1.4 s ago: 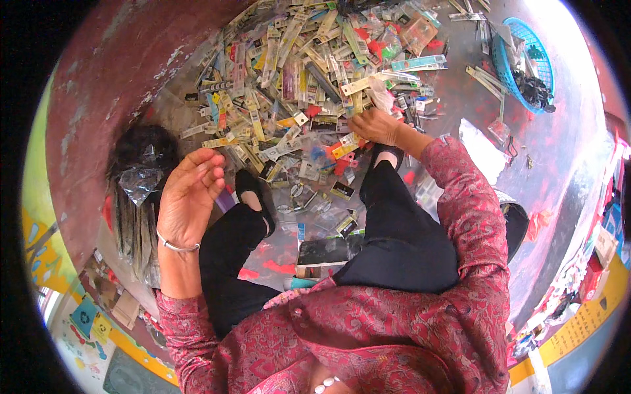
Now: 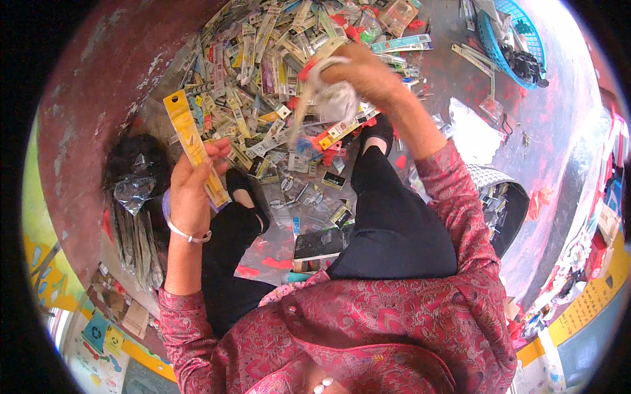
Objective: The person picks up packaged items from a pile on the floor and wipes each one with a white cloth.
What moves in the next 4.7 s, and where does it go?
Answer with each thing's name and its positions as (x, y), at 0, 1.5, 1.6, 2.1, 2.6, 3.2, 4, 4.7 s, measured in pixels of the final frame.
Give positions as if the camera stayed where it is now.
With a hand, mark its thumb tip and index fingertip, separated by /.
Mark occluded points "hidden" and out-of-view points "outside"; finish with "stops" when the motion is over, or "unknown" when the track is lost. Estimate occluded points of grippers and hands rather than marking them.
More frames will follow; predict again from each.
white cloth: (335, 98) (320, 177) (320, 186) (414, 79) (358, 105) (298, 135) (333, 129) (319, 117)
ruler in orange sleeve: (302, 73) (302, 73) (302, 73) (302, 73) (316, 77) (266, 126) (244, 133) (268, 139)
yellow refill packet: (195, 150) (204, 121) (264, 140) (192, 146) (187, 151) (211, 150) (212, 144) (251, 118)
white refill packet with black tip: (308, 97) (268, 166) (279, 188) (207, 156) (205, 162) (225, 158) (228, 152) (237, 145)
yellow and white barcode packet: (345, 126) (345, 126) (345, 126) (345, 126) hidden hidden hidden (261, 142)
pink and white refill packet: hidden hidden (337, 112) (337, 112) (337, 112) (328, 122) (311, 142) (308, 148)
left hand: (210, 159)/(216, 148) (222, 149)/(225, 130) (250, 168)/(256, 148) (211, 147)/(226, 142) (210, 152)/(219, 144) (236, 150)/(243, 136) (245, 143)/(246, 140) (235, 137)/(270, 142)
right hand: (321, 81)/(310, 74) (306, 178)/(294, 175) (298, 184)/(283, 183) (368, 91)/(368, 91) (350, 94)/(352, 88) (281, 117)/(274, 116) (315, 106)/(307, 108) (298, 90)/(293, 95)

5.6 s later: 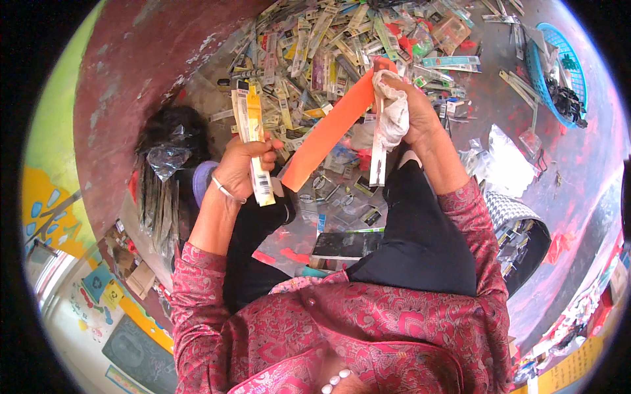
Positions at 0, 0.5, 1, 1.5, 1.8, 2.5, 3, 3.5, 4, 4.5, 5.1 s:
white cloth: (391, 111) (349, 109) (398, 100) (433, 72) (227, 149) (329, 107) (244, 187) (238, 223) (185, 148) (257, 241) (232, 252)
ruler in orange sleeve: (333, 128) (299, 118) (294, 111) (274, 100) (208, 188) (142, 244) (186, 174) (199, 236) (261, 208) (170, 188) (210, 218)
yellow refill packet: (242, 133) (243, 135) (247, 139) (231, 151) (218, 161) (171, 199) (180, 141) (158, 174) (185, 143) (151, 155) (155, 166)
white refill packet with black tip: (248, 138) (250, 141) (252, 148) (231, 137) (213, 158) (179, 205) hidden hidden hidden hidden hidden
yellow and white barcode packet: (258, 145) (307, 162) (280, 170) (248, 145) (249, 152) (206, 189) (193, 129) (180, 169) (206, 140) (154, 155) (165, 183)
pink and white refill packet: (380, 138) (339, 146) (383, 125) stops
left hand: (272, 140)/(275, 135) (271, 138)/(303, 151) (279, 147)/(297, 128) (276, 140)/(280, 119) (263, 198)/(277, 166) (192, 233)/(218, 193) (201, 155)/(226, 148) (143, 167)/(176, 149) (198, 138)/(208, 124) (147, 133)/(155, 128) (164, 151)/(186, 135)
right hand: (382, 76)/(376, 79) (345, 77)/(338, 85) (403, 77)/(401, 77) (443, 48)/(432, 51) (225, 142)/(201, 118) outside/(256, 1) (192, 139)/(188, 116) (197, 196)/(205, 195) (152, 120)/(159, 101) (254, 237)/(246, 222) (202, 238)/(208, 228)

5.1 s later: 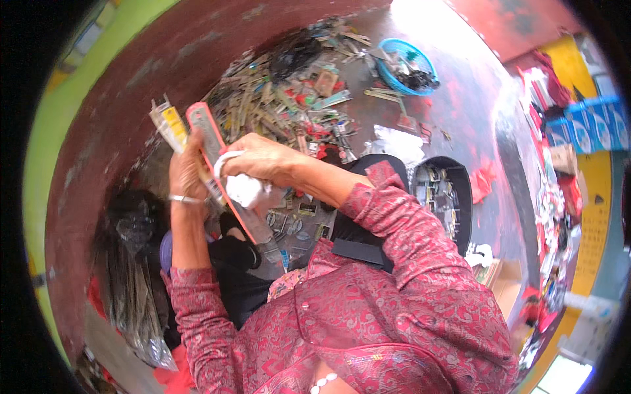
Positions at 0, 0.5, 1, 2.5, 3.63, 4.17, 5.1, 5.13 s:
white cloth: (244, 188) (258, 180) (292, 119) (262, 181) (321, 107) (465, 267) (426, 312) (427, 308)
ruler in orange sleeve: (225, 172) (240, 160) (246, 192) (218, 133) (250, 40) (491, 242) (452, 283) (454, 281)
yellow refill packet: (181, 148) (208, 136) hidden (170, 125) (147, 158) (172, 143) (185, 157) (184, 156)
yellow and white barcode packet: (192, 153) (219, 143) hidden (177, 126) (152, 156) (173, 144) (186, 159) (185, 157)
left hand: (201, 127)/(207, 129) (226, 136)/(234, 135) (252, 151)/(249, 142) (196, 122)/(207, 119) (154, 127)/(157, 132) (181, 119)/(184, 124) (196, 134)/(196, 140) (195, 132)/(194, 139)
right hand: (225, 174)/(224, 177) (240, 162)/(242, 169) (243, 115)/(250, 104) (260, 173)/(262, 174) (321, 89)/(310, 85) (482, 261)/(478, 255) (439, 309)/(435, 310) (439, 308)/(435, 307)

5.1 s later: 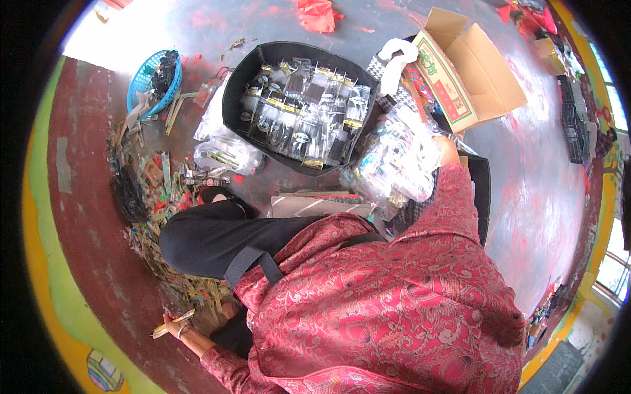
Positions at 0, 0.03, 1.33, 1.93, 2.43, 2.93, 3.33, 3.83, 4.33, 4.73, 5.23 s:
white cloth: (430, 151) (424, 149) (110, 190) (118, 292) (145, 319) (126, 272) (144, 295) (150, 296) (117, 292) (109, 241) (129, 277)
yellow refill packet: (174, 323) (172, 324) (165, 313) (150, 327) (149, 326) (149, 326) (157, 308) (135, 300) (149, 307) (148, 313) (154, 312)
yellow and white barcode packet: (175, 323) (173, 324) (166, 310) (151, 321) (172, 321) (153, 321) (156, 306) (136, 293) (151, 304) (150, 309) (157, 310)
left hand: (161, 312)/(164, 313) (160, 312)/(163, 314) (154, 311)/(152, 302) (143, 322)/(137, 307) (159, 311)/(162, 306) (150, 325)/(145, 308) (155, 310)/(157, 295) (157, 300)/(157, 295) (158, 307)/(161, 300) (162, 320)/(165, 310) (166, 318)/(173, 312)
right hand: (437, 135)/(436, 138) (433, 136)/(431, 138) (84, 186)/(89, 189) (101, 291)/(103, 294) (144, 319)/(134, 323) (107, 270)/(113, 279) (136, 296)/(133, 297) (144, 299)/(139, 296) (118, 292)/(112, 293) (100, 245)/(95, 243) (128, 286)/(115, 285)

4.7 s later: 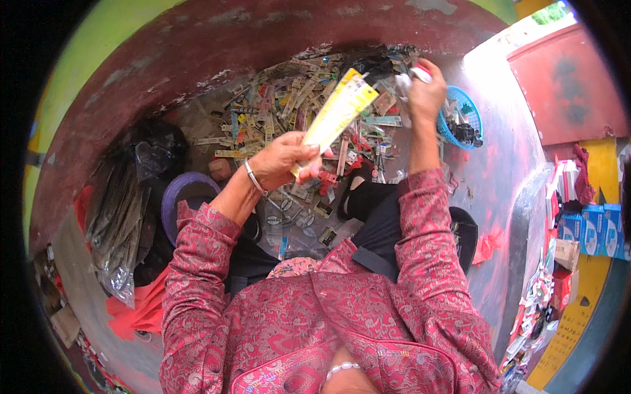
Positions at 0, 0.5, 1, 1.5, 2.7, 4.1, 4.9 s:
white cloth: (409, 89) (385, 114) (371, 130) (331, 142) (317, 113) (354, 130) (326, 109)
yellow refill packet: (327, 118) (318, 122) (315, 125) (301, 81) (318, 135) (325, 129) hidden
yellow and white barcode packet: (336, 128) (322, 131) (313, 129) (291, 94) (319, 132) (325, 129) (329, 127)
left hand: (319, 145)/(328, 153) (308, 144)/(312, 155) (291, 112)/(305, 120) (297, 91)/(312, 79) (330, 153)/(337, 131) (308, 152)/(340, 146) (328, 152)/(336, 141)
right hand: (412, 74)/(414, 64) (375, 106)/(369, 72) (366, 128)/(363, 120) (327, 120)/(325, 112) (317, 113)/(314, 80) (344, 100)/(323, 94) (332, 107)/(336, 96)

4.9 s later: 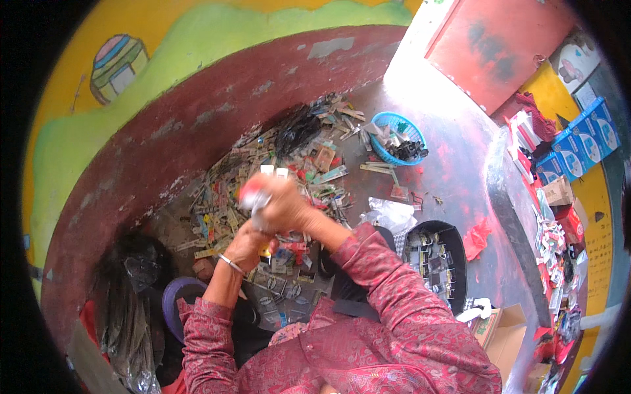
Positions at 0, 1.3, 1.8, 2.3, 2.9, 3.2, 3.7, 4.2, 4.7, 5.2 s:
white cloth: (256, 200) (291, 206) (305, 174) (312, 157) (282, 208) (296, 191) (315, 145) (305, 195) (278, 203) (246, 214)
yellow refill packet: hidden (269, 200) (264, 198) (259, 197) (275, 187) (260, 196) (266, 197) (278, 202) (263, 203) (276, 210)
white refill packet with black tip: hidden (259, 202) (258, 204) (256, 204) (265, 188) (254, 198) (258, 195) (263, 200) (267, 205) (272, 210)
yellow and white barcode packet: (267, 212) (248, 199) (249, 204) (244, 202) (256, 197) (246, 206) (249, 203) (280, 204) (252, 202) (265, 208)
left hand: (273, 234)/(278, 221) (261, 218)/(270, 208) (262, 219)/(266, 202) (259, 220)/(265, 204) (273, 221)/(271, 208) (265, 217)/(267, 210) (265, 222)/(270, 211) (271, 221)/(286, 220) (268, 225)/(272, 218) (277, 229)/(286, 226)
right hand: (260, 196)/(259, 187) (273, 184)/(267, 180) (300, 147)/(297, 144) (311, 138)/(309, 131) (269, 186)/(264, 185) (285, 160)/(282, 159) (310, 134)/(312, 123) (287, 169)/(280, 171) (263, 182)/(258, 179) (256, 200)/(248, 195)

